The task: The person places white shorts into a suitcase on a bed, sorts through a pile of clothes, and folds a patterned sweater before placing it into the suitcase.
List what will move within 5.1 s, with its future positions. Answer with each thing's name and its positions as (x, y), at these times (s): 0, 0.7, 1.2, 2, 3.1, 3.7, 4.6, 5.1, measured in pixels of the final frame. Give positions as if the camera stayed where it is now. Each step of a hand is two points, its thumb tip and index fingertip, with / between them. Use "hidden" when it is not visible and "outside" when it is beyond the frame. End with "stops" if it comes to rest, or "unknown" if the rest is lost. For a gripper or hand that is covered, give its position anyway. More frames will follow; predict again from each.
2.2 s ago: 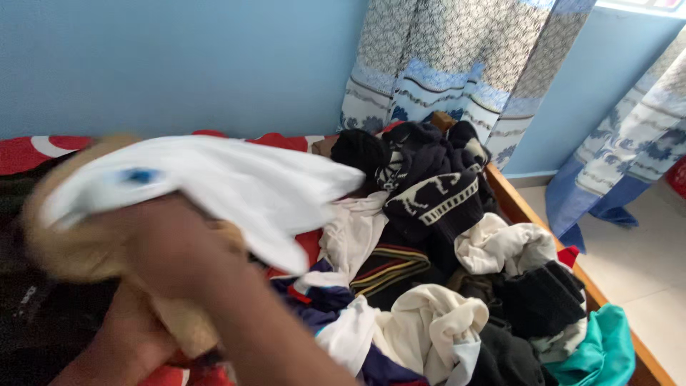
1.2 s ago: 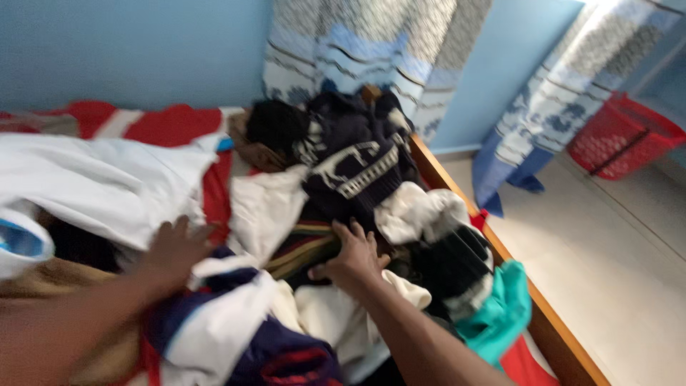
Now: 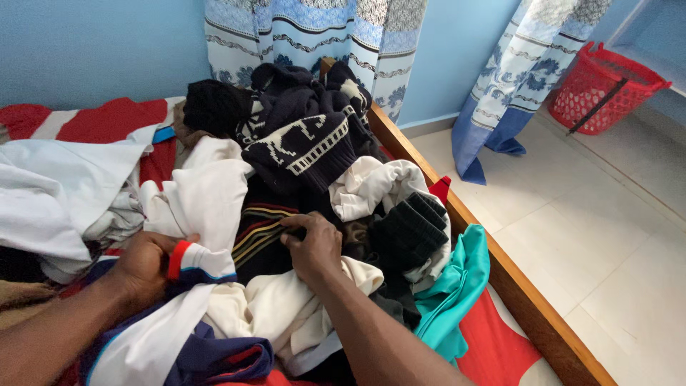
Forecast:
off-white garment: (204, 195) (209, 204) (142, 229) outside outside outside outside hidden
black sweater with red and yellow stripes: (263, 236) (257, 255) (250, 241) (238, 209) outside (151, 246) (76, 224) (76, 224)
navy and white jersey with red cuff: (177, 327) (149, 342) stops
left hand: (190, 243)/(209, 245) (151, 229)/(160, 212) (73, 218)/(101, 215) outside outside outside (202, 235)/(184, 207) (307, 253)/(279, 241)
right hand: (284, 238)/(284, 222) (276, 259)/(274, 227) (292, 232)/(284, 219) (213, 224)/(212, 209) outside outside/(60, 259) (299, 253)/(316, 210) (343, 252)/(365, 174)

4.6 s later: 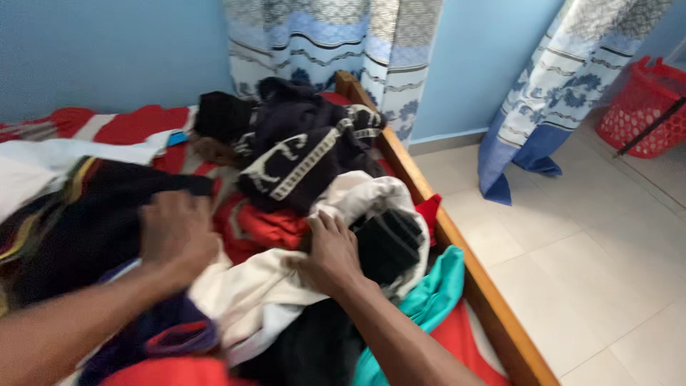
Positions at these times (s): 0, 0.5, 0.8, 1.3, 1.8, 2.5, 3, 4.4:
navy sweater with white snowflake pattern: (300, 145) (300, 145) (300, 145) (314, 143) (378, 176) (351, 164) (355, 164) (382, 157)
plain black garment: (223, 116) (223, 116) (223, 116) (223, 116) (223, 116) (255, 134) (256, 168) (313, 208)
crumpled white cloth: (364, 196) (362, 204) (368, 205) (352, 221) (352, 221) (352, 221) (352, 221) hidden
left hand: (207, 236)/(196, 211) (300, 260)/(277, 247) (272, 213)/(221, 187) (349, 214)/(345, 207) (299, 159)/(274, 150) (267, 162)/(261, 153) (295, 196)/(286, 196) (277, 212)/(260, 202)
right hand: (285, 259)/(305, 221) (326, 261)/(356, 191) (325, 242)/(349, 186) (346, 172)/(352, 179) (423, 200)/(428, 205) (369, 199)/(366, 153) (363, 208)/(368, 160) (374, 222)/(364, 191)

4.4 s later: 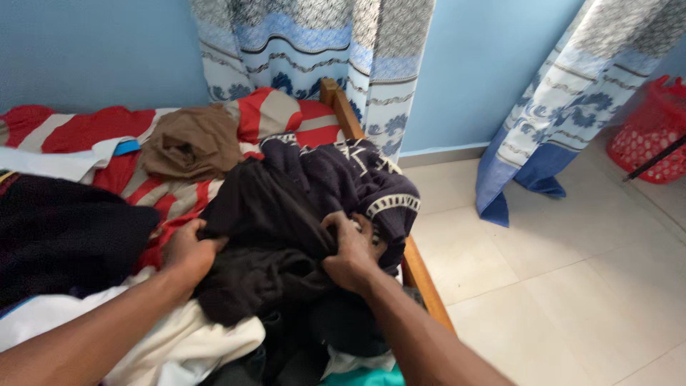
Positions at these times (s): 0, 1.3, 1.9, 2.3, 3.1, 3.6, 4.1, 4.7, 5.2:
plain black garment: (263, 241) outside hidden hidden hidden hidden hidden hidden hidden
left hand: (226, 240)/(211, 225) outside/(115, 72) unknown

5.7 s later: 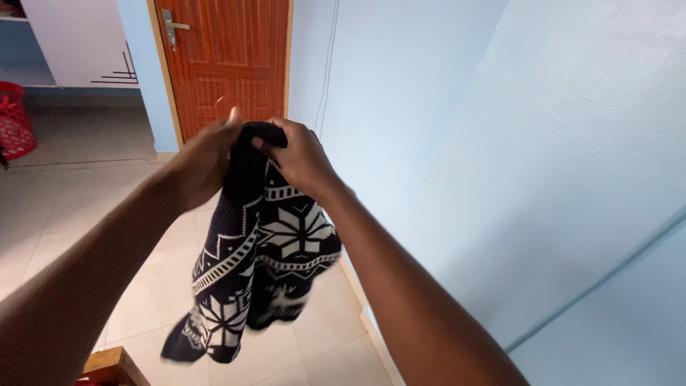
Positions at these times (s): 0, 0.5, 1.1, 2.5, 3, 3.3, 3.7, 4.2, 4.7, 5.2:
navy sweater with white snowflake pattern: (263, 241) (250, 280) (233, 266) (230, 261) (247, 263) (215, 276) (182, 256) (207, 272) (207, 284) (217, 273)
left hand: (234, 112)/(265, 138) (202, 266)/(197, 254) (123, 193)/(133, 184) (208, 167)/(223, 171) (183, 241)/(186, 246) (136, 201)/(127, 205) (95, 175)/(71, 182) (97, 224)/(85, 224) (85, 226)/(65, 235) (84, 262)/(93, 267)
right hand: (252, 142)/(257, 141) (274, 140)/(265, 143) (307, 221)/(301, 199) (202, 188)/(204, 161) (247, 147)/(254, 151) (270, 189)/(286, 195) (296, 223)/(298, 216) (273, 187)/(288, 191) (296, 194)/(307, 188) (269, 194)/(279, 193)

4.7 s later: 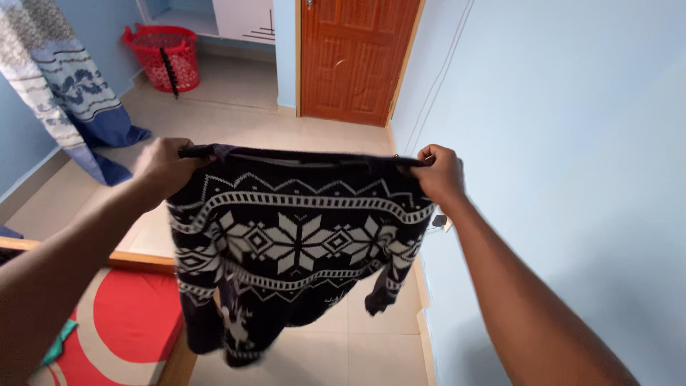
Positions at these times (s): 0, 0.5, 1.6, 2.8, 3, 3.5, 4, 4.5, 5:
navy sweater with white snowflake pattern: (295, 241) (305, 233) (237, 213) outside outside outside outside outside outside
left hand: (210, 160)/(195, 164) (203, 191)/(209, 197) (76, 203)/(34, 217) outside outside outside outside outside outside
right hand: (400, 174)/(413, 170) (371, 167)/(382, 168) (302, 133)/(307, 135) (133, 363)/(164, 337) outside/(144, 355) outside/(49, 380) outside outside/(58, 377) (62, 358)/(88, 349)

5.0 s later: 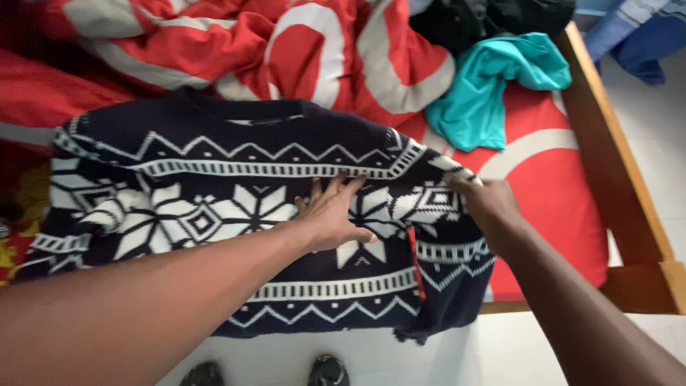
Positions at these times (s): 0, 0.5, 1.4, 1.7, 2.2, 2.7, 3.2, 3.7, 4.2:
navy sweater with white snowflake pattern: (257, 218) (268, 222) (269, 224) (271, 224) (279, 221) (265, 225) (263, 230) (258, 232) (246, 227)
left hand: (369, 245)/(360, 176) (429, 225)/(402, 175) (368, 177)/(378, 180) (343, 181)/(344, 185) (298, 181)/(314, 180) (194, 172)/(219, 161) (135, 191)/(169, 180) (95, 213)/(103, 230) (205, 188)/(196, 167)
right hand: (451, 180)/(459, 202) (449, 221)/(454, 234) (427, 230)/(425, 241) (426, 138)/(411, 146) (343, 232)/(356, 185) (393, 230)/(368, 188) (394, 232)/(367, 181) (389, 237)/(380, 173) (390, 241)/(382, 196)

